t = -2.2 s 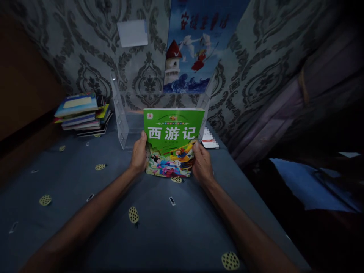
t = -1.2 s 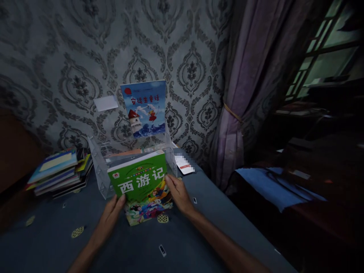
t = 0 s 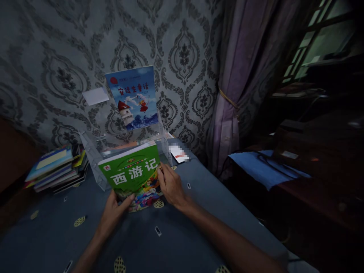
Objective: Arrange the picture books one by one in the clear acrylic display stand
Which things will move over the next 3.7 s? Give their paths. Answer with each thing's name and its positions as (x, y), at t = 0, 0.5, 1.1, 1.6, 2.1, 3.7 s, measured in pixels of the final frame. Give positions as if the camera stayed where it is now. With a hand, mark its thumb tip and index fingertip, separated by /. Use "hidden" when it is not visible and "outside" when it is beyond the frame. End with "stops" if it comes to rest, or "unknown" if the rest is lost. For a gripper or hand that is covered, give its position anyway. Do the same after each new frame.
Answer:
green Journey to the West picture book: (134, 178) (128, 145) (133, 89) (134, 103) (131, 103) (142, 118)
left hand: (134, 192)/(128, 188) (125, 158)/(119, 152) (113, 98)/(118, 96) (119, 110)/(121, 106) (118, 109)/(120, 107) (126, 115)/(126, 115)
right hand: (159, 169)/(154, 163) (152, 142)/(148, 138) (151, 94)/(149, 96) (151, 105)/(151, 110) (150, 105)/(150, 110) unknown

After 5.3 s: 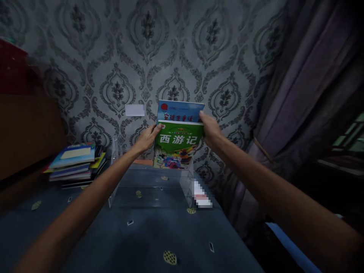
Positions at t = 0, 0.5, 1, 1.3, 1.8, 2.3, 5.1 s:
left hand: (161, 124)/(161, 131) (162, 125)/(164, 131) (159, 134)/(156, 140) (160, 134)/(157, 145) (159, 135)/(160, 145) unknown
right hand: (199, 110)/(191, 116) (194, 114)/(192, 119) (205, 122)/(198, 128) (195, 128)/(190, 132) (196, 129)/(191, 135) (195, 128)/(190, 132) (157, 216)/(152, 210)

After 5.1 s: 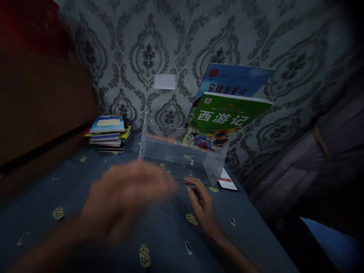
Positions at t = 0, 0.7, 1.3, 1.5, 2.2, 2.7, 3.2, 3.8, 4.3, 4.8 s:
small blue book with cream panel and barcode: (108, 124) (108, 125) (105, 131) (103, 141) (107, 214) (151, 215) (156, 211) (172, 212) (175, 212) (176, 212)
left hand: (124, 170)/(135, 148) (116, 131)/(117, 126) (108, 142)/(113, 137) (100, 160)/(110, 152) (81, 253)/(108, 234) (115, 231)/(134, 228) (171, 237)/(174, 219) (181, 232)/(182, 221) (178, 229)/(184, 221) (177, 229)/(184, 222)
right hand: (189, 186)/(183, 181) (176, 194)/(172, 197) (177, 196)/(172, 197) (177, 197)/(171, 196) (177, 198)/(170, 196) (191, 197)/(184, 193) (195, 212)/(186, 210) (194, 215)/(186, 214) (201, 218)/(192, 212) (205, 223)/(192, 213)

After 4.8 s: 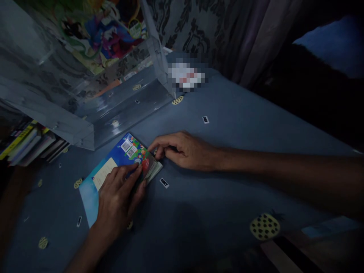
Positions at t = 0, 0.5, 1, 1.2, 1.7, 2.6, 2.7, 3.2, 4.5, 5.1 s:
small blue book with cream panel and barcode: (115, 174) (115, 175) (114, 176) (114, 177) (114, 176) (115, 177) (115, 177) (115, 177) (110, 178) (117, 196)
left hand: (142, 180)/(146, 167) (142, 180)/(146, 167) (142, 180)/(145, 167) (141, 180)/(145, 167) (142, 179)/(145, 167) (140, 179)/(146, 167) (140, 179)/(146, 167) (141, 180)/(146, 166) (142, 180)/(146, 166) (102, 189)/(101, 183)
right hand: (167, 151)/(147, 154) (169, 152)/(147, 153) (167, 151)/(146, 153) (168, 152)/(148, 155) (166, 151)/(147, 154) (166, 152)/(146, 155) (166, 154)/(146, 157) (167, 152)/(146, 152) (158, 176)/(152, 176) (144, 164)/(130, 157)

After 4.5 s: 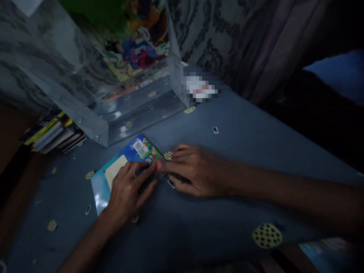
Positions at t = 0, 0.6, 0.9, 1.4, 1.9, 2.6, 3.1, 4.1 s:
small blue book with cream panel and barcode: (125, 171) (127, 190) (125, 183) (123, 176) (124, 177) (121, 174) (119, 176) (118, 180)
left hand: (152, 178)/(157, 166) (112, 182)/(111, 177) (109, 181)/(108, 181) (108, 177)/(106, 180) (134, 145)/(138, 137) (137, 174)/(144, 161) (143, 210)/(148, 189) (142, 208)/(148, 195)
right hand: (169, 175)/(162, 175) (155, 163)/(142, 155) (137, 149)/(133, 144) (137, 144)/(131, 139) (140, 137)/(132, 134) (140, 138)/(132, 135) (139, 140)/(133, 138) (152, 189)/(136, 190)

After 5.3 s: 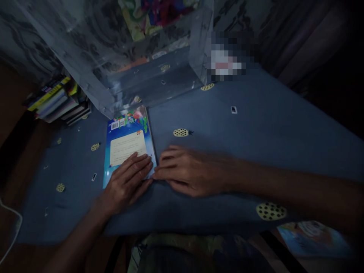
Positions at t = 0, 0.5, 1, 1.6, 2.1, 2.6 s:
left hand: (150, 178)/(158, 166) (145, 152)/(152, 139) (144, 120)/(149, 110) (138, 119)/(145, 114) (116, 129)/(122, 123) (116, 155)/(113, 136)
right hand: (164, 179)/(155, 182) (164, 184)/(163, 187) (165, 183)/(163, 187) (145, 136)/(137, 131) (141, 125)/(133, 119) (139, 133)/(133, 119)

